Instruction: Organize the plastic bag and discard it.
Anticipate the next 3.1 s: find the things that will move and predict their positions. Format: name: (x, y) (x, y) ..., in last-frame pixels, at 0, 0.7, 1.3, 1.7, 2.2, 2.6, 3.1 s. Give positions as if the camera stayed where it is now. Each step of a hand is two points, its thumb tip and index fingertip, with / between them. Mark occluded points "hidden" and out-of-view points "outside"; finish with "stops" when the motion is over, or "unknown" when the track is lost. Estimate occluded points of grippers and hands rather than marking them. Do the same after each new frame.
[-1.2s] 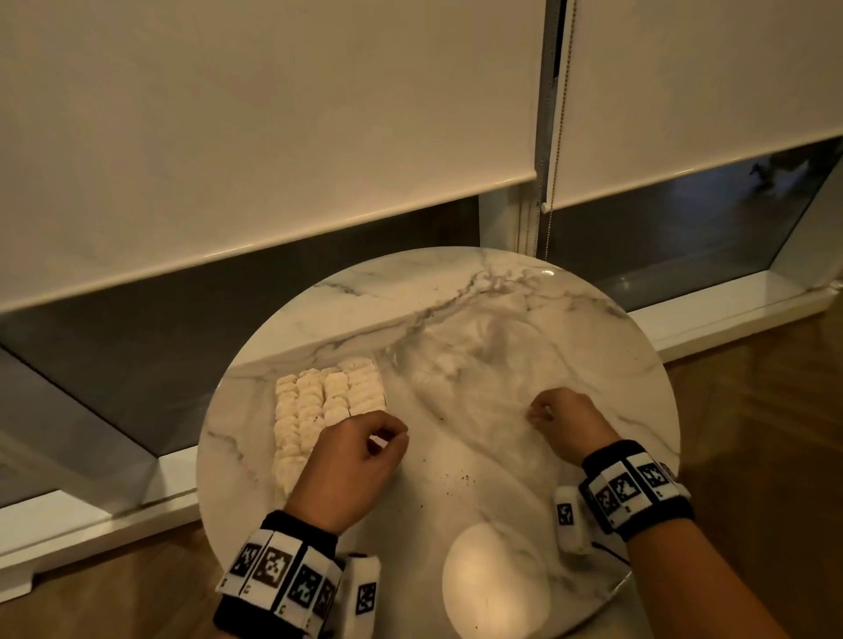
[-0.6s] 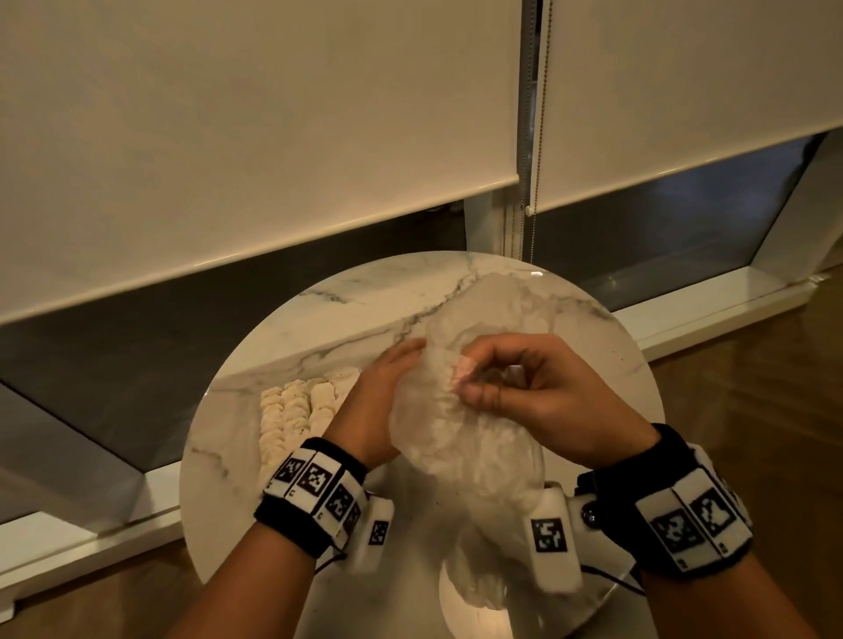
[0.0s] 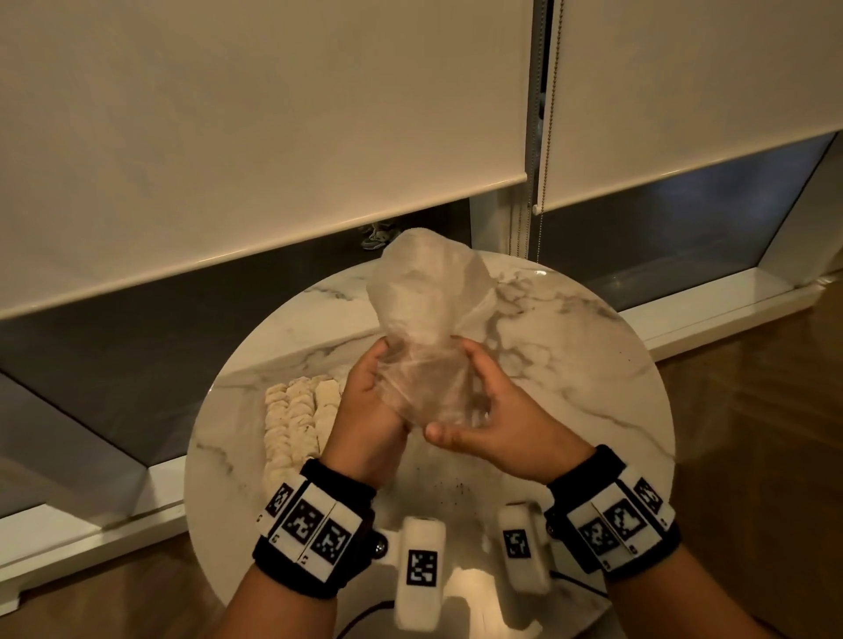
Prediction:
translucent plastic bag: (428, 327) (413, 394) (411, 374) (500, 328) (613, 293) (688, 373) (665, 547)
left hand: (428, 367)/(431, 339) (432, 437)/(408, 356) (413, 399)/(407, 366) (501, 350)/(490, 323) (622, 350)/(644, 340) (699, 411)/(674, 412) (646, 458)/(643, 395)
right hand: (422, 427)/(434, 343) (445, 415)/(422, 403) (436, 392)/(456, 325) (504, 365)/(506, 326) (623, 355)/(663, 287) (699, 411)/(686, 381) (676, 556)/(676, 555)

